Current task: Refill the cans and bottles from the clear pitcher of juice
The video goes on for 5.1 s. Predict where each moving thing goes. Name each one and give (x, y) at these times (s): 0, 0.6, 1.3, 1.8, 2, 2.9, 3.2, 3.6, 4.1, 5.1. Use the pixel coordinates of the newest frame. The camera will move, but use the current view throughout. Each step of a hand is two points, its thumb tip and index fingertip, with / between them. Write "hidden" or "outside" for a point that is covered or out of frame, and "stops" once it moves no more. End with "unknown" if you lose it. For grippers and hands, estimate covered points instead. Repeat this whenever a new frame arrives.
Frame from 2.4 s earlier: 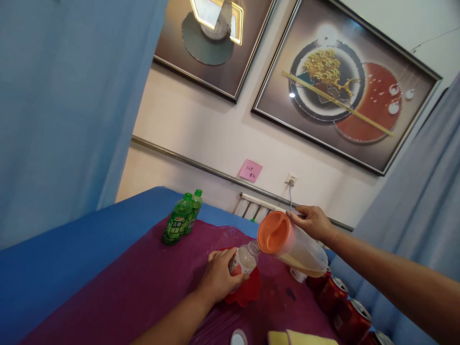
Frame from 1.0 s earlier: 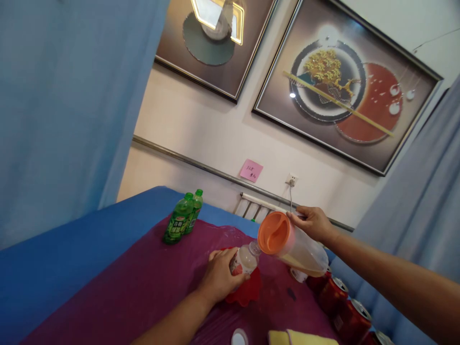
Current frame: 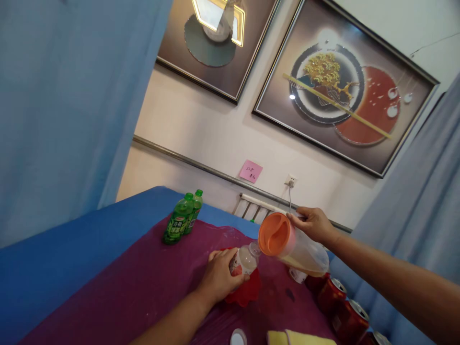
clear pitcher with orange lid: (293, 244) (293, 245) (289, 249) (290, 252) (291, 253) (307, 246) stops
clear bottle with white and pink label: (244, 263) (244, 264) (243, 261) (242, 260) (243, 259) (251, 262) (256, 270) (256, 272) (244, 254) (245, 258)
white bottle cap: (238, 338) (238, 338) (238, 338) (238, 338) (238, 338) (238, 338) (238, 338) (238, 338) (239, 341) (250, 315)
left hand: (244, 278)/(242, 253) (244, 277)/(242, 255) (244, 273)/(240, 249) (243, 268)/(239, 247) (245, 265)/(241, 246) (253, 269)/(244, 246) (257, 277)/(249, 253) (258, 283)/(254, 256) (249, 262)/(239, 242) (249, 265)/(242, 245)
right hand: (288, 215)/(306, 223) (288, 216)/(306, 225) (298, 217)/(311, 232) unknown

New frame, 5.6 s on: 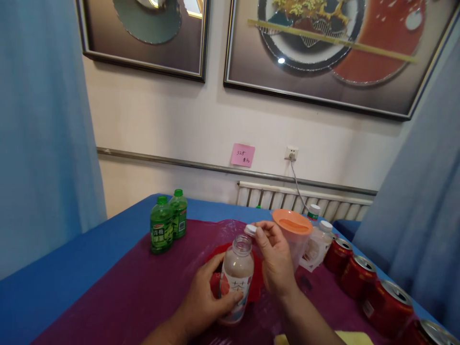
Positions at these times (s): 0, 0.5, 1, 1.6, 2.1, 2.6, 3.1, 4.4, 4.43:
white bottle cap: (251, 230) (246, 243) (247, 246) (245, 244) (246, 246) stops
left hand: (239, 293)/(236, 253) (239, 297)/(240, 259) (237, 300)/(239, 261) (235, 298)/(238, 260) (235, 295)/(238, 260) (235, 299)/(239, 262) (234, 297)/(238, 260) stops
right hand: (257, 229)/(258, 228) (247, 247)/(248, 237) (242, 251)/(248, 238) (249, 247)/(248, 239) (243, 250)/(246, 236) (238, 254)/(249, 239) (247, 250)/(248, 232) (257, 253)/(249, 235) (256, 254)/(248, 236)

